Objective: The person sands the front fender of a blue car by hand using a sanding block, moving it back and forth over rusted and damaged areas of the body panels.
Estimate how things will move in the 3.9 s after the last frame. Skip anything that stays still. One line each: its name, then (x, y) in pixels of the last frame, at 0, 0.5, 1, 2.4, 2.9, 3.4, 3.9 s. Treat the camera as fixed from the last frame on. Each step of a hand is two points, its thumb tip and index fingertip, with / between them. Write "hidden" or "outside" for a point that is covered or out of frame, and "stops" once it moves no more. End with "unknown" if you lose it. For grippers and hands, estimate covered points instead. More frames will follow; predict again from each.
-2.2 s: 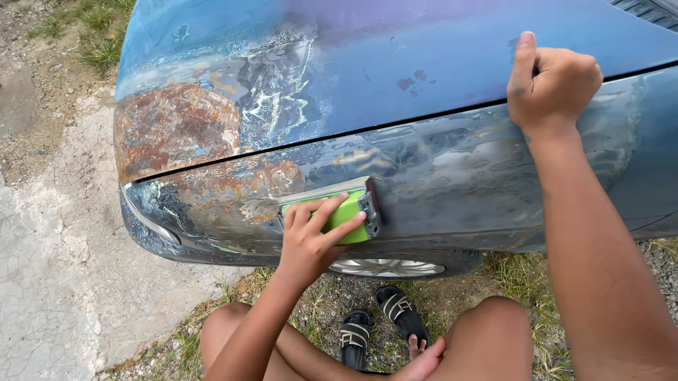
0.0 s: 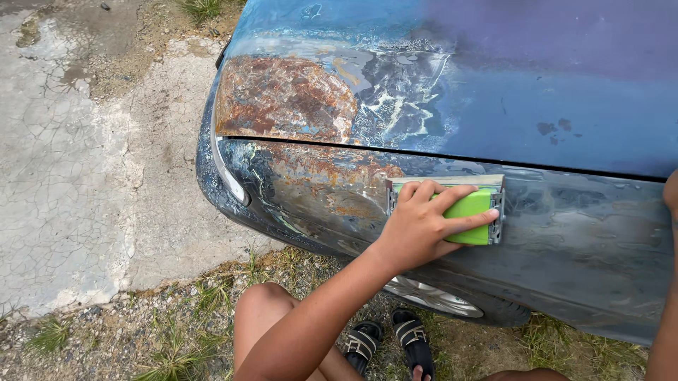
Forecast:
green sanding block: (447, 211) (421, 200) (551, 220) (429, 235) (508, 246) (502, 247) (433, 246)
left hand: (474, 241)/(498, 217) (444, 232)/(465, 204) (559, 257)/(605, 231) (442, 253)/(467, 252) (514, 253)/(552, 263) (518, 266)/(544, 268) (454, 262)/(473, 263)

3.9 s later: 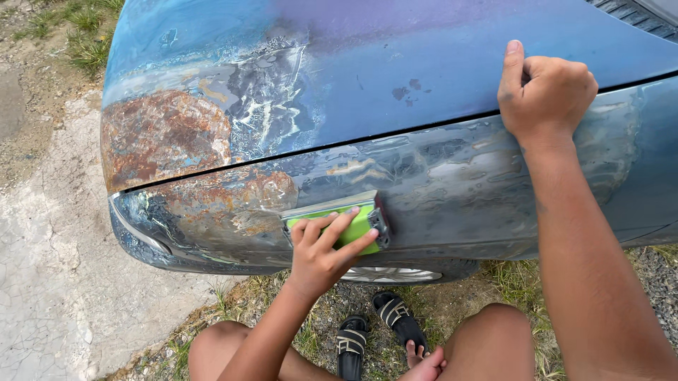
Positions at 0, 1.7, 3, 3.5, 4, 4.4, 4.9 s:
green sanding block: (337, 228) (370, 221) (346, 219) (421, 189) (397, 192) (284, 243) (366, 198)
left hand: (361, 236)/(376, 232) (387, 227)/(406, 223) (368, 228)/(384, 219) (438, 196)/(470, 185) (414, 203)/(444, 193) (313, 256)/(317, 245) (381, 218)/(400, 209)
right hand: (517, 42)/(533, 97) (539, 40)/(548, 94) (562, 34)/(560, 92) (561, 28)/(561, 88) (549, 36)/(549, 95) (554, 64)/(557, 116) (528, 66)/(531, 117)

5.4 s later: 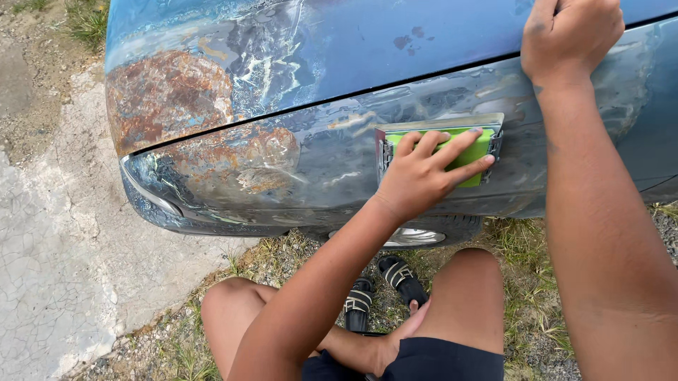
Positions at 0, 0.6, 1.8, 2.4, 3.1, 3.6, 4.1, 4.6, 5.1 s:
green sanding block: (440, 153) (403, 153) (370, 166) (336, 192) (311, 225) (350, 251) (432, 243) (474, 166) (291, 154)
left hand: (457, 162)/(485, 163) (430, 163)/(453, 151) (399, 182)/(411, 170) (359, 202)/(371, 201) (333, 235)/(300, 218) (374, 258)/(321, 241) (436, 284)/(399, 239) (360, 281)/(350, 256) (319, 256)/(317, 241)
right hand: outside/(556, 38) outside/(571, 40) unknown

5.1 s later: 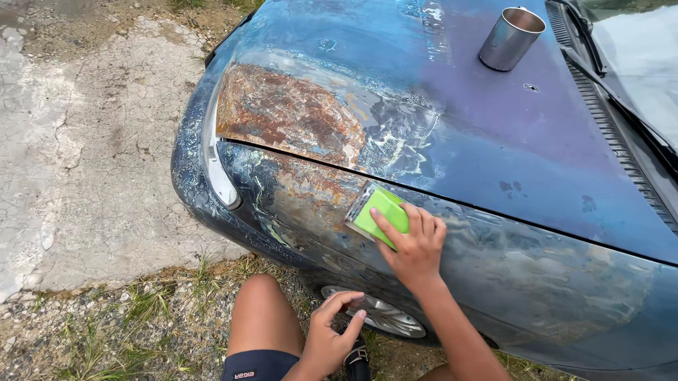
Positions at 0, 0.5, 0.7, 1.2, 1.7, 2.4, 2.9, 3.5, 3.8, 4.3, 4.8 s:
green sanding block: (381, 216) (533, 293) (473, 248) (488, 235) (389, 187) (387, 198) (417, 199) (400, 194) (565, 244) (468, 210) (396, 194)
left hand: (362, 313)/(363, 298) (310, 320)/(312, 309) (342, 298)/(344, 288) (353, 177)/(356, 170) (346, 164)/(347, 147) (350, 182)/(353, 156) (350, 182)/(353, 154) (353, 185)/(351, 151) (355, 185)/(350, 152) (348, 184)/(346, 150) (345, 179)/(342, 145)
right hand: (380, 233)/(378, 213) (525, 309)/(541, 282) (471, 268)/(479, 241) (483, 255)/(488, 228) (388, 208)/(388, 183) (384, 215)/(391, 192) (416, 217)/(437, 199) (401, 213)/(419, 193) (533, 243)/(569, 232) (455, 227)/(476, 207) (389, 209)/(400, 186)

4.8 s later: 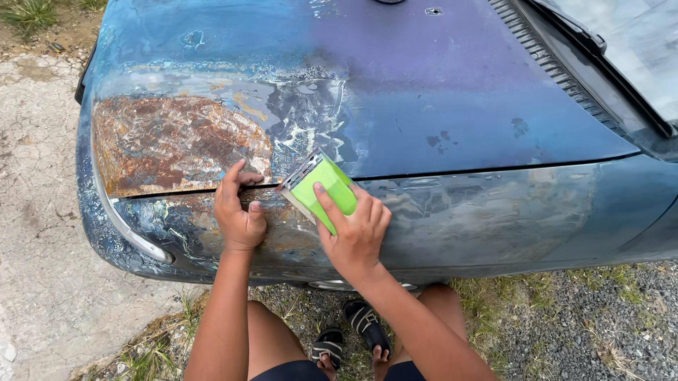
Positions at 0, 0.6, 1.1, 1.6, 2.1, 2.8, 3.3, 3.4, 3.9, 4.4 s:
green sanding block: (321, 193) (336, 189) (430, 171) (545, 177) (429, 182) (542, 181) (446, 172) (561, 171) (456, 161) (374, 186)
left hand: (258, 201)/(245, 160) (275, 195)/(256, 146) (292, 210)/(278, 156) (289, 206)/(275, 153) (277, 196)/(265, 149) (264, 197)/(252, 145) (247, 184)/(242, 143) (249, 185)/(245, 143) (271, 193)/(262, 145) (320, 213)/(301, 158)
right hand: (322, 208)/(320, 184) (335, 209)/(338, 187) (418, 186)/(441, 162) (519, 180)/(560, 164) (419, 201)/(440, 178) (510, 189)/(546, 170) (435, 193)/(457, 167) (527, 176)/(566, 155) (443, 184)/(465, 156) (377, 205)/(388, 175)

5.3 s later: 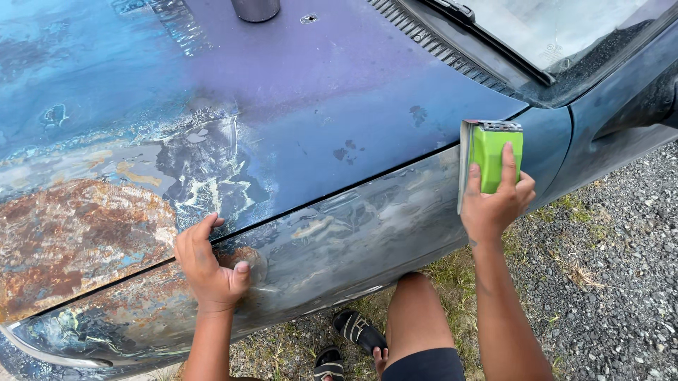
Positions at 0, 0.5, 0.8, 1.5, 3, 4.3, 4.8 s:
green sanding block: (492, 161) (493, 181) (358, 225) (494, 174) (468, 166) (483, 160) (481, 185)
left hand: (244, 269)/(213, 217) (227, 266)/(203, 220) (231, 259)/(206, 218) (248, 264)/(215, 219) (244, 265)/(208, 220) (251, 274)/(211, 225) (242, 274)/(208, 227)
right hand: (465, 169)/(495, 147) (463, 190)/(495, 168) (357, 246)/(360, 222) (466, 183)/(502, 160) (442, 181)/(474, 154) (461, 174)/(489, 150) (455, 201)/(490, 185)

